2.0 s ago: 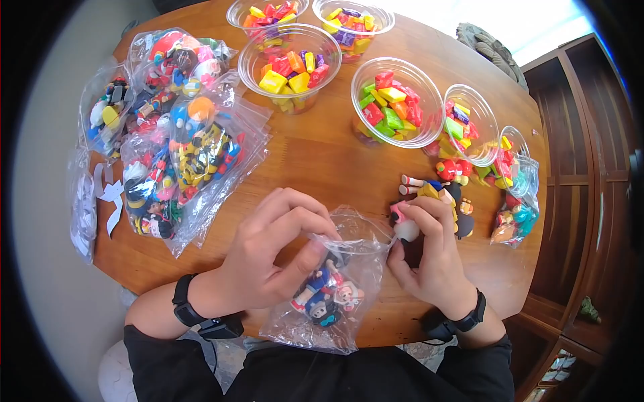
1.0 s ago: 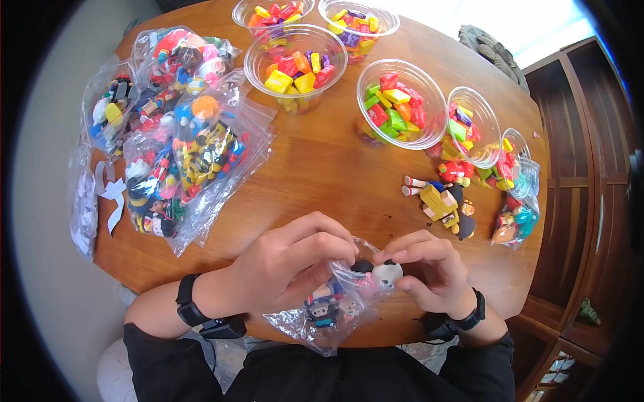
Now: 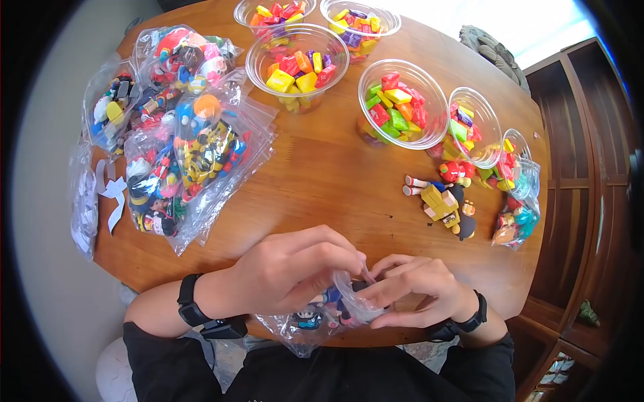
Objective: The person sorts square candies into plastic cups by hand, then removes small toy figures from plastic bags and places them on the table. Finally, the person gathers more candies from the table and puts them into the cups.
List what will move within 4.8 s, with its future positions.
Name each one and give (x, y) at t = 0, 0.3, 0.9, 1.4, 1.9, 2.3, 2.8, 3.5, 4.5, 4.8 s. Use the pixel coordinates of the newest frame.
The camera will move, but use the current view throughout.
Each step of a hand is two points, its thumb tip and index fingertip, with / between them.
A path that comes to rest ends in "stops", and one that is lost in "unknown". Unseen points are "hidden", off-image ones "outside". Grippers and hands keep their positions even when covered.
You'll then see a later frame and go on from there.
clear zip bag of toy figures: (317, 312) (319, 311) (327, 299) (326, 292) (333, 293) (323, 308) (313, 308) (320, 296) stops
pink and white panda figure: (360, 311) (355, 315) (361, 297) (367, 282) (371, 284) hidden hidden hidden hidden hidden
yellow blocky figure: (440, 205) (440, 205) (440, 205) (424, 227) (419, 232) (384, 267) (336, 320) (339, 303) stops
left hand: (344, 275)/(352, 265) (344, 278)/(355, 274) (332, 254)/(339, 247) (332, 243)/(335, 229) (339, 269)/(343, 248) (347, 282)/(352, 273) (339, 251)/(345, 244) outside outside outside
right hand: (376, 323)/(370, 308) (377, 319)/(376, 311) (426, 223)/(450, 189) (410, 232)/(434, 199) (408, 244)/(434, 218) (373, 287)/(392, 251) (351, 332)/(341, 306) (436, 209)/(440, 180) (435, 211)/(441, 174) (435, 210)/(441, 174)

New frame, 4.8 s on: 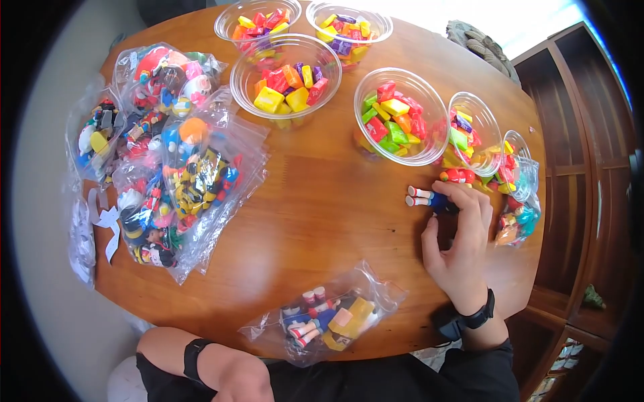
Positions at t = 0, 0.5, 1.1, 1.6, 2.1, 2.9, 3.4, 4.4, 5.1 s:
clear zip bag of toy figures: (324, 318) (324, 318) (324, 318) (332, 328) (334, 329) (332, 323) (328, 317) (328, 318) (328, 325)
pink and white panda figure: hidden hidden (377, 317) hidden hidden (367, 323) (363, 315) stops
yellow blocky figure: (347, 323) (347, 323) (347, 323) (341, 336) (340, 339) (333, 351) (334, 345) stops
black-haired doll in blue outfit: (436, 201) (436, 200) (421, 257) (381, 294) (370, 306) (333, 311) (323, 298) (324, 298) (321, 324)
round red toy figure: (458, 177) (458, 177) (458, 177) (458, 177) (458, 177) (458, 177) (458, 177) (448, 203) (389, 262)
left hand: outside outside (345, 298)/(359, 256) (350, 294)/(356, 284) (354, 296)/(357, 285) (347, 283)/(344, 270) (335, 264)/(331, 255) (339, 266)/(335, 255) (351, 292)/(353, 281)
right hand: (437, 220)/(442, 185) (437, 216)/(443, 187) (409, 264)/(424, 246) (382, 305)/(371, 273) (394, 308)/(363, 282) (412, 278)/(400, 266) (445, 216)/(451, 182) (449, 216)/(452, 187) (393, 273)/(387, 237)

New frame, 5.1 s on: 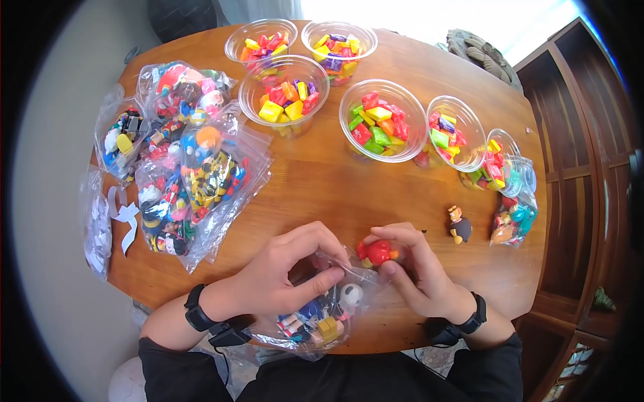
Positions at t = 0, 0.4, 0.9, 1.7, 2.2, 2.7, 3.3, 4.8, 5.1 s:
clear zip bag of toy figures: (320, 310) (321, 314) (320, 318) (319, 323) (325, 312) (330, 312) (338, 306) stops
yellow blocky figure: (328, 330) (327, 331) (328, 333) (309, 342) (318, 332) (334, 335) (344, 335) stops
black-haired doll in blue outfit: (313, 307) hidden hidden (315, 316) (323, 293) (335, 295) (328, 290) stops
round red toy figure: (377, 252) (374, 253) (372, 274) (356, 320) (359, 302) (370, 309) (374, 296) stops
orange cat figure in dark robe: (459, 225) (459, 225) (459, 225) (459, 225) (459, 225) (459, 225) (459, 225) (436, 234) (428, 234)
left hand: (341, 277)/(342, 267) (342, 291)/(350, 282) (344, 298)/(358, 291) (344, 290)/(353, 286) (338, 276)/(343, 268) (342, 285)/(350, 276) (338, 271)/(345, 262) stops
right hand: (383, 265)/(374, 229) (380, 266)/(373, 235) (377, 289)/(368, 255) (369, 333)/(344, 306) (370, 325)/(346, 290) (381, 308)/(369, 304) (450, 217)/(442, 213) (412, 226)/(436, 197) (410, 228)/(420, 200)

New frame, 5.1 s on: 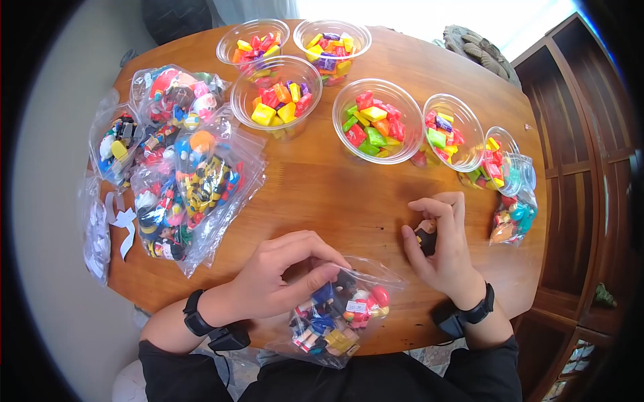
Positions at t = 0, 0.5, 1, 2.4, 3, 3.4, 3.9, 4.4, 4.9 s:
clear zip bag of toy figures: (334, 313) (334, 312) (334, 312) (328, 326) (328, 330) (324, 330) (325, 328) (343, 323) (325, 267)
yellow blocky figure: (341, 341) (341, 341) (341, 340) (338, 346) (332, 350) (327, 351) (321, 351) (347, 348) (335, 301)
round red toy figure: (369, 303) (369, 302) (369, 302) (369, 318) (365, 325) (357, 330) (348, 337) (350, 305) (352, 266)
orange cat figure in dark robe: (426, 236) (420, 237) (404, 222) (365, 299) (351, 313) (345, 319) (341, 320) (364, 326) (294, 303)
left hand: (335, 273)/(342, 266) (336, 273)/(342, 265) (335, 273)/(341, 265) (339, 288)/(350, 277) (338, 294)/(342, 285) (339, 295)/(340, 287) (336, 290)/(339, 281) (336, 304)/(337, 293) (258, 244)/(271, 238)
right hand: (407, 230)/(417, 201) (414, 246)/(418, 201) (396, 238)/(403, 203) (376, 299)/(358, 282) (375, 314)/(366, 295) (374, 317)/(364, 305) (380, 306)/(370, 302) (395, 298)/(387, 293) (384, 289)/(376, 232)

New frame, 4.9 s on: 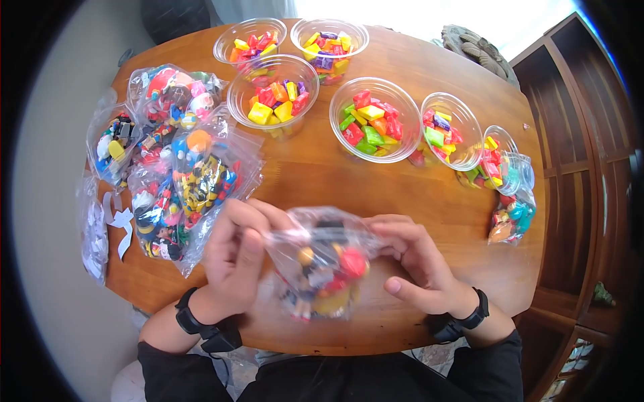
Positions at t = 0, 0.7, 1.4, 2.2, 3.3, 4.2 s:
clear zip bag of toy figures: (322, 266) (188, 217) (223, 230) stops
yellow blocky figure: (332, 301) (241, 240) (238, 251) (234, 264) stops
round red toy figure: (349, 265) (206, 214) (244, 229) stops
orange cat figure in dark robe: (295, 305) (181, 246) (231, 246) hidden hidden hidden
clear plastic cup: (273, 95) (273, 95) (273, 95) (273, 95) (273, 95) (262, 117)
batch of colorful square candies: (276, 104) (276, 104) (276, 104) (276, 104) (276, 104) (268, 124)
left hand: (254, 244)/(267, 238) (82, 248)/(120, 229) (200, 191)/(177, 234) (163, 164)/(136, 145) (229, 238)/(253, 201) (250, 178)/(249, 166)
right hand: (382, 289)/(373, 231) (386, 281)/(370, 232) (383, 283)/(367, 241) (386, 279)/(371, 242) (387, 279)/(371, 247) (388, 277)/(371, 250)

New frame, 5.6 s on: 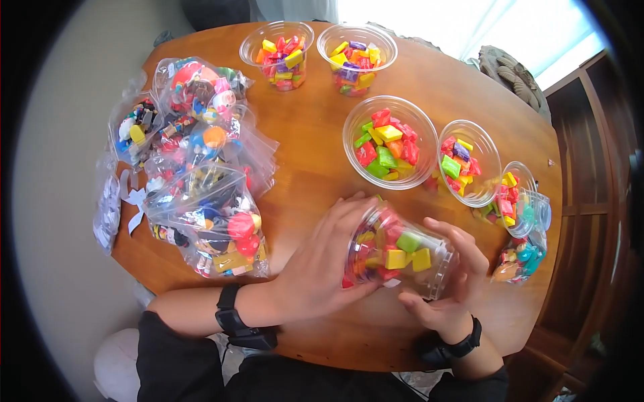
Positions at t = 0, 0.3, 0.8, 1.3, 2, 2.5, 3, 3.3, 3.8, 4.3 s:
clear plastic cup: (401, 251) (427, 258) (427, 264) (428, 253) (387, 269) (321, 275) (371, 300) (380, 307) stops
batch of colorful square candies: (384, 251) (372, 242) stops
yellow square candy: hidden hidden hidden hidden hidden (412, 228) (427, 235) (436, 238) (362, 287) (361, 288)
yellow square candy: hidden hidden hidden hidden hidden hidden (418, 221) (418, 221) (418, 221) (408, 235)
left hand: (380, 278)/(373, 199) (383, 280)/(381, 206) (383, 280)/(388, 214) (370, 286)/(395, 249) (378, 319)/(370, 220) (355, 316)/(270, 183) (371, 327)/(389, 232) (368, 342)/(404, 253) (369, 338)/(401, 257) (368, 342)/(399, 256)
right hand: (388, 300)/(450, 231) (401, 314)/(477, 239) (413, 318)/(479, 231) (462, 294)/(463, 217) (427, 308)/(429, 241) (409, 275)/(429, 236) (401, 264)/(406, 237) (419, 248)/(431, 234) (427, 259)/(434, 234) (408, 247)/(414, 222)

